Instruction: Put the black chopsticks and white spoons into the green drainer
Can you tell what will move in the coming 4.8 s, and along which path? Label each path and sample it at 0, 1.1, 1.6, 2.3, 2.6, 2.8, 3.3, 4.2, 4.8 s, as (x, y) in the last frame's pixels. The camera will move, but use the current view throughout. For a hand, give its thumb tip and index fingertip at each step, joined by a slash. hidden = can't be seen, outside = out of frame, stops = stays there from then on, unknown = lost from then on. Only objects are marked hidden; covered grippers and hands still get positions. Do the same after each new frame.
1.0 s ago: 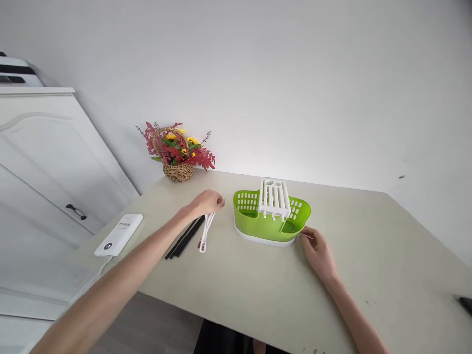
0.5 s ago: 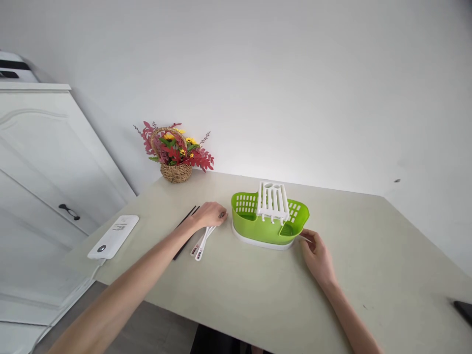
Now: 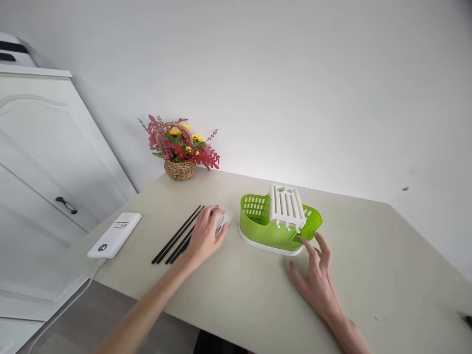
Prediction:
green drainer: (279, 222) hidden (229, 186) stops
bunch of white spoons: (222, 222) (211, 234) stops
pair of black chopsticks: (181, 245) (181, 245) (181, 245) (181, 245) (181, 245) (181, 245) (181, 245) (181, 245) (187, 234)
pair of black chopsticks: (182, 249) (182, 249) (182, 249) (182, 249) (182, 249) (182, 249) (182, 249) (182, 249) (191, 235)
left hand: (226, 225)/(227, 217) (232, 287)/(236, 288) (237, 276)/(237, 282) (241, 267)/(238, 271) (240, 269)/(237, 270) (239, 272)/(237, 273) (236, 277)/(236, 278) (177, 268)/(164, 251) (173, 258)/(167, 249)

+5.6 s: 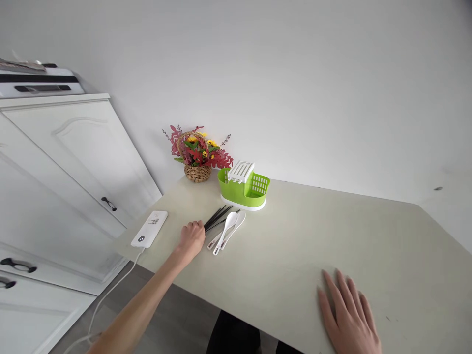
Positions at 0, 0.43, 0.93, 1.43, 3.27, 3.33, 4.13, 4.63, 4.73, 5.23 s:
bunch of white spoons: (228, 230) (228, 230) (228, 230) (228, 230) hidden hidden (321, 273) (313, 279) stops
pair of black chopsticks: (211, 220) (202, 213) (242, 225) (272, 240) (278, 239) stops
pair of black chopsticks: (214, 221) (204, 214) (244, 226) (274, 242) (269, 254) stops
pair of black chopsticks: (216, 222) (207, 216) (246, 227) (276, 244) (278, 258) stops
left hand: (200, 236)/(202, 232) (191, 235)/(194, 230) (238, 236)/(241, 250) (258, 263)/(261, 257) unknown
right hand: (322, 303)/(329, 274) (320, 302)/(327, 274) (319, 298)/(325, 272) (319, 296)/(324, 271) (321, 292)/(336, 269) (321, 291)/(338, 269) (324, 291)/(340, 268) (341, 293)/(352, 275) stops

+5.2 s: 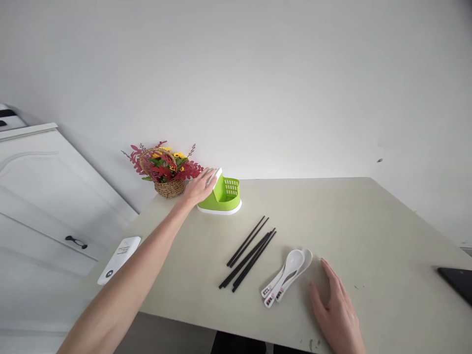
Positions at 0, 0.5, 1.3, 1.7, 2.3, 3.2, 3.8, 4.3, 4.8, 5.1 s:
green drainer: (218, 195) (226, 194) (271, 193) (285, 196) (290, 206) (295, 212) stops
pair of black chopsticks: (247, 242) (247, 242) (247, 242) (247, 242) (247, 242) (247, 242) (241, 252) (222, 247) stops
left hand: (216, 177)/(216, 169) (225, 177)/(224, 168) (280, 176)/(277, 165) (300, 181)/(294, 169) (312, 195)/(299, 177) (231, 260)/(231, 259) (226, 262)/(225, 261) (209, 259)/(204, 257) (209, 265)/(206, 270) (207, 268)/(205, 273)

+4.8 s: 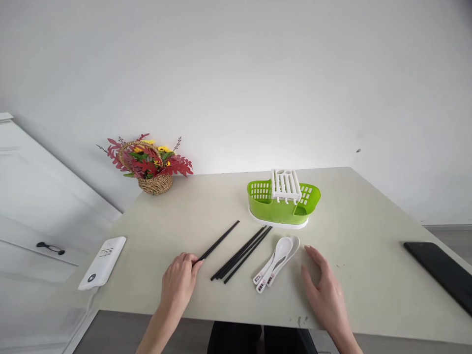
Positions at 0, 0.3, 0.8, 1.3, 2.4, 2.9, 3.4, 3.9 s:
pair of black chopsticks: (215, 244) (214, 244) (225, 241) (216, 261) (208, 274) (208, 276) (209, 280) (224, 232)
left hand: (199, 261)/(197, 266) (198, 264)/(196, 269) (207, 275)/(211, 279) (211, 284)/(213, 285) (209, 295)/(212, 298) (211, 296)/(213, 296) stops
right hand: (305, 265)/(308, 249) (307, 266)/(309, 250) (286, 278)/(279, 265) (197, 272)/(203, 285) (191, 280)/(197, 290) (187, 271)/(196, 277) (187, 279)/(192, 284) (235, 197)/(247, 202)

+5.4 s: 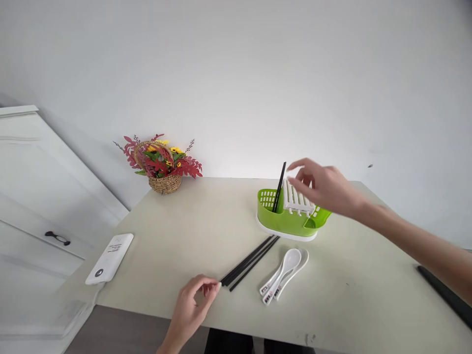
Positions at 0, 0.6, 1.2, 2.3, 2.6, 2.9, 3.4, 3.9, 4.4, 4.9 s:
pair of black chopsticks: (247, 261) (250, 253) (235, 260) (249, 253) (243, 269) (227, 278) (229, 278) (225, 284) (247, 257) (285, 185)
left hand: (219, 286)/(219, 291) (231, 267)/(228, 271) (218, 274)/(215, 276) (235, 294)/(236, 295) (229, 300)/(231, 299) (224, 305)/(224, 304) (223, 308)/(222, 304) (220, 305)/(221, 303) stops
right hand: (292, 181)/(288, 175) (331, 301)/(330, 306) (312, 334)/(305, 335) (258, 278)/(255, 258) (235, 269)/(240, 284) (213, 291)/(219, 307) (209, 295)/(217, 311) (207, 294)/(222, 295) (261, 241)/(273, 246) (293, 159)/(302, 171)

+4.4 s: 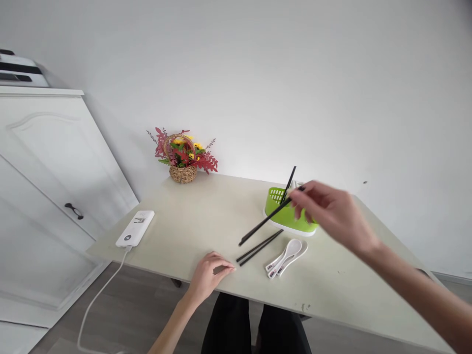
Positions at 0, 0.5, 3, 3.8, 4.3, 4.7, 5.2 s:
pair of black chopsticks: (271, 215) (297, 176) (290, 185) stops
pair of black chopsticks: (259, 248) (259, 248) (256, 223) (270, 237) (265, 238) (265, 239) (268, 239)
left hand: (235, 268)/(236, 270) (234, 266)/(236, 269) (241, 239)/(240, 241) (259, 256)/(260, 255) (260, 260)/(260, 260) stops
right hand: (289, 194)/(293, 206) (307, 156)/(313, 166) (311, 237)/(307, 242) (269, 226)/(271, 237) (264, 231)/(267, 238) (268, 226)/(270, 233) (272, 224)/(277, 232)

